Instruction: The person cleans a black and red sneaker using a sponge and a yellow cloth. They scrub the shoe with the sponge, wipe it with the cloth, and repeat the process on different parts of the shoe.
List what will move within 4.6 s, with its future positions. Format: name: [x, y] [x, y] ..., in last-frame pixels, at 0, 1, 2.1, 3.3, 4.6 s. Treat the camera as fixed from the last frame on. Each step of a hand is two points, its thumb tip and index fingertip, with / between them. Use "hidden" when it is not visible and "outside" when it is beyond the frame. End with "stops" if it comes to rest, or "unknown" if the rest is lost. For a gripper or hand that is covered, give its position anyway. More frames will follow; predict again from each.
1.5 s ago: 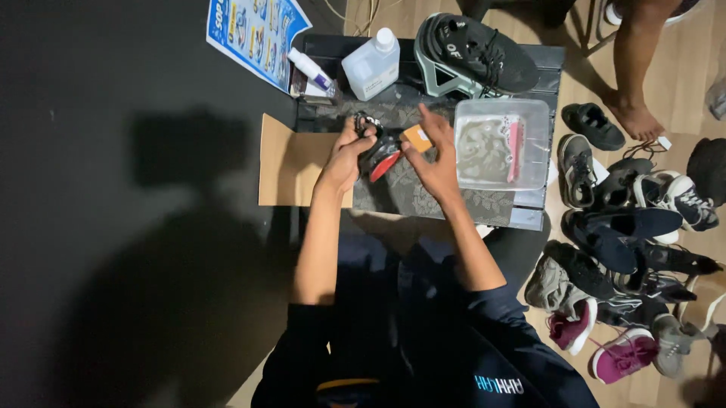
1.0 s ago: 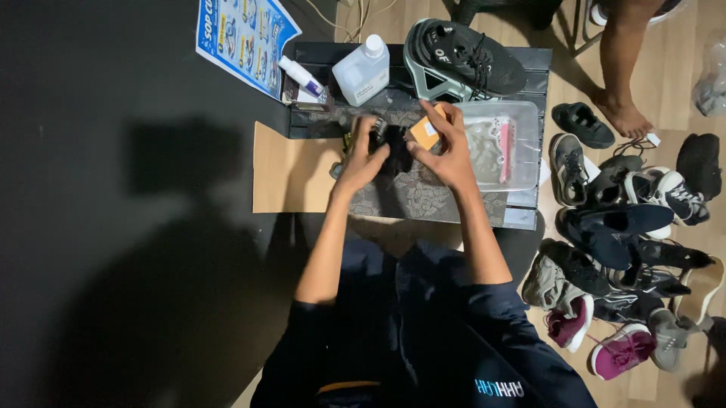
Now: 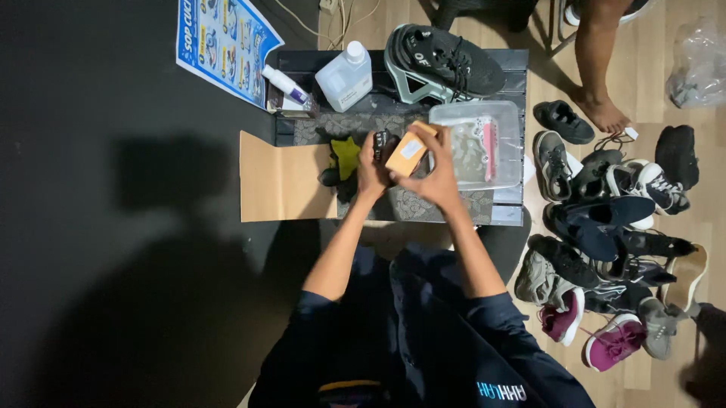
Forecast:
black and red sneaker: [387, 154] [384, 161] [387, 159] [398, 177] [380, 172]
orange block sponge: [410, 150] [411, 158] [403, 173] [441, 170] [408, 168]
left hand: [393, 142]/[386, 141] [397, 147]/[392, 146] [395, 159]/[387, 145] [392, 158]/[380, 163] [358, 154]/[368, 154]
right hand: [394, 177]/[410, 131] [398, 186]/[406, 144] [390, 199]/[401, 161] [438, 179]/[437, 158] [402, 181]/[412, 160]

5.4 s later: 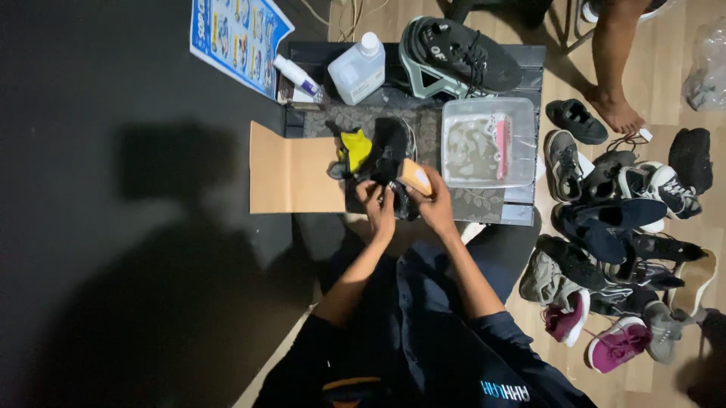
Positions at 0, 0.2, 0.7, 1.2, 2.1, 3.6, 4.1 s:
black and red sneaker: [389, 162] [390, 162] [393, 147] [393, 140] [393, 157] [399, 153] [402, 166]
orange block sponge: [415, 177] [406, 185] [408, 176] [406, 171] [432, 203] [431, 198] [391, 112]
left hand: [387, 190]/[382, 189] [388, 190]/[398, 190] [396, 185]/[398, 181] [428, 165]/[389, 153] [425, 216]/[438, 197] [427, 217]/[442, 208] [397, 121]/[401, 103]
right hand: [408, 186]/[420, 166] [407, 198]/[413, 176] [414, 191]/[423, 164] [413, 191]/[422, 164] [418, 206]/[427, 186] [420, 198]/[425, 187] [413, 200]/[422, 189]

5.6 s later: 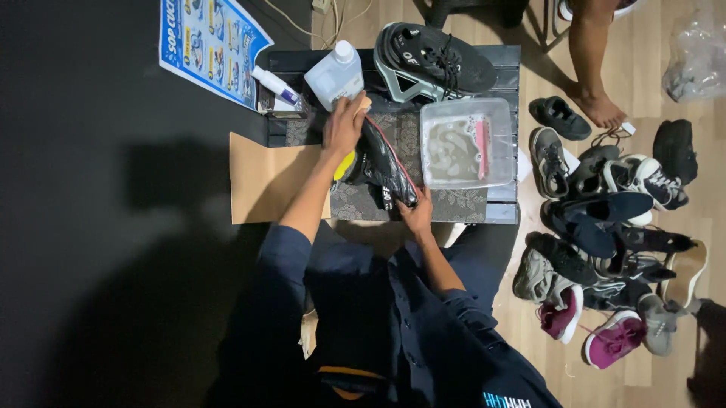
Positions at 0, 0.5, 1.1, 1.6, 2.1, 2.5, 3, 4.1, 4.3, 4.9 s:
black and red sneaker: [385, 165] [382, 155] [387, 162] [379, 156] [378, 149] [384, 170] [380, 154] [375, 156] [385, 178] [376, 155]
orange block sponge: [361, 105] [417, 205] [351, 109] [405, 208] [405, 185] [368, 111] [414, 199] [411, 195] [379, 142] [406, 198]
left hand: [364, 110]/[364, 91] [413, 218]/[428, 205] [359, 118]/[360, 101] [400, 219]/[415, 205] [401, 197]/[417, 186] [376, 126]/[379, 113] [415, 215]/[429, 198] [409, 207]/[425, 197] [386, 155]/[385, 138] [405, 206]/[413, 193]

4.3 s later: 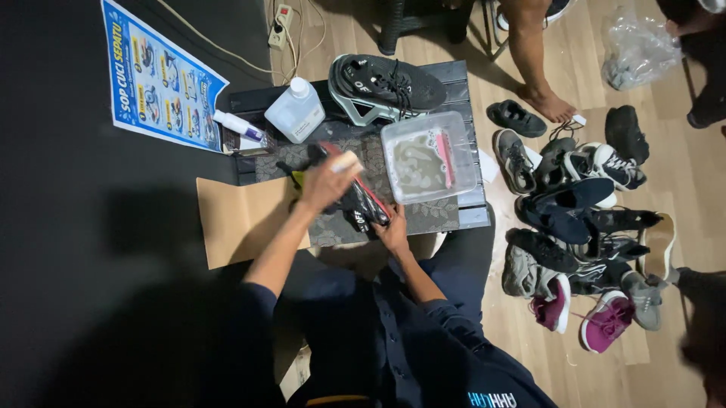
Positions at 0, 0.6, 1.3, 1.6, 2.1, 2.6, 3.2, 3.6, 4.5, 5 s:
black and red sneaker: [358, 198] [347, 177] [351, 178] [354, 192] [360, 198] [344, 173] [352, 183] [348, 169] [360, 190] [347, 180]
orange block sponge: [346, 164] [378, 217] [381, 225] [334, 152] [331, 158] [369, 193] [312, 131] [379, 195] [332, 144] [389, 219]
left hand: [355, 176]/[351, 160] [379, 224]/[384, 210] [382, 230]/[387, 223] [345, 163]/[341, 147] [337, 164]/[335, 150] [371, 203]/[374, 191] [314, 133]/[310, 123] [384, 209]/[387, 195] [339, 154]/[332, 142] [391, 232]/[396, 216]
right hand: [372, 223]/[378, 203] [374, 219]/[378, 202] [377, 220]/[379, 207] [370, 224]/[379, 200] [372, 222]/[381, 200] [376, 219]/[381, 203] [374, 220]/[382, 200] [378, 218]/[384, 203] [373, 221]/[382, 199] [387, 216]/[389, 202]

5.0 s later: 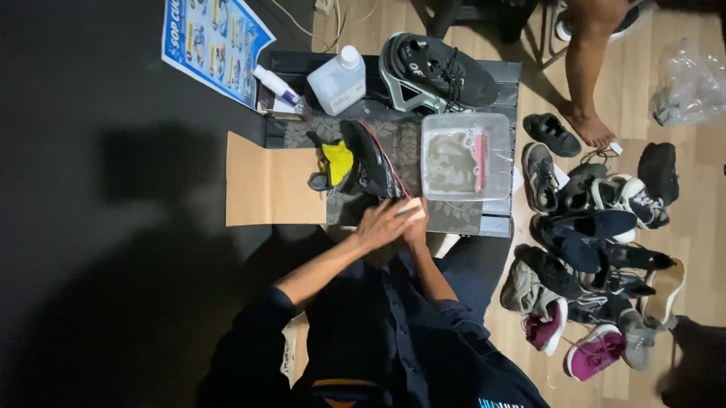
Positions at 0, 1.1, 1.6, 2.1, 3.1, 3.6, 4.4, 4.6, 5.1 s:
black and red sneaker: [373, 163] [373, 161] [381, 178] [374, 158] [379, 173] [371, 156] [381, 175] [388, 182] [380, 161]
orange block sponge: [412, 210] [412, 201] [369, 121] [393, 165] [349, 112] [409, 190] [344, 116] [373, 141] [418, 210]
left hand: [411, 223]/[420, 208] [414, 215]/[418, 198] [379, 137]/[375, 121] [393, 181]/[401, 170] [355, 119]/[350, 105] [409, 202]/[412, 187] [349, 120]/[346, 111] [381, 153]/[374, 136] [413, 228]/[424, 210]
right hand: [407, 206]/[410, 193] [404, 206]/[409, 195] [392, 209]/[402, 192] [393, 211]/[404, 195] [394, 209]/[404, 191] [398, 207]/[405, 195] [396, 210]/[405, 194] [396, 208]/[406, 194] [407, 206]/[411, 197]

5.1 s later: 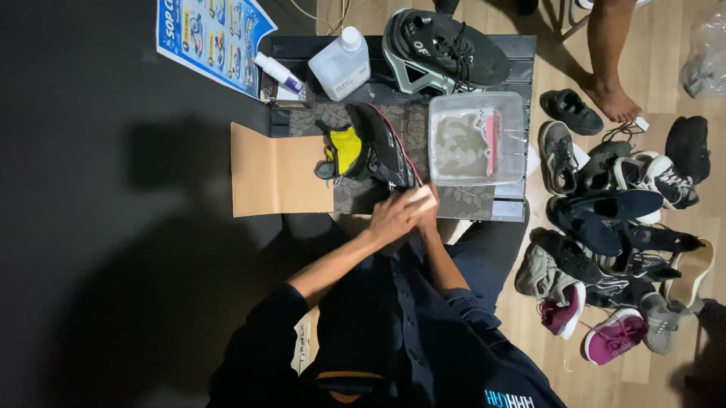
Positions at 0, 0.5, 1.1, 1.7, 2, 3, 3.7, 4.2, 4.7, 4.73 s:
black and red sneaker: [383, 148] [393, 166] [379, 144] [394, 167] [386, 161] [381, 144] [378, 144] [380, 150] [382, 158] [381, 157]
orange block sponge: [422, 198] [384, 117] [407, 162] [387, 125] [345, 106] [417, 189] [396, 157] [417, 195] [339, 104] [337, 105]
left hand: [418, 217]/[428, 198] [391, 130]/[388, 112] [407, 176]/[412, 161] [391, 135]/[386, 117] [352, 109]/[345, 95] [412, 201]/[426, 187] [400, 171]/[406, 157] [412, 211]/[421, 197] [350, 109]/[346, 94] [350, 112]/[346, 96]
right hand: [412, 194]/[416, 185] [399, 192]/[412, 182] [402, 193]/[412, 178] [399, 193]/[414, 183] [399, 195]/[414, 182] [408, 192]/[421, 181] [399, 196]/[413, 180] [412, 191]/[414, 182] [396, 194]/[409, 177] [396, 194]/[409, 177]

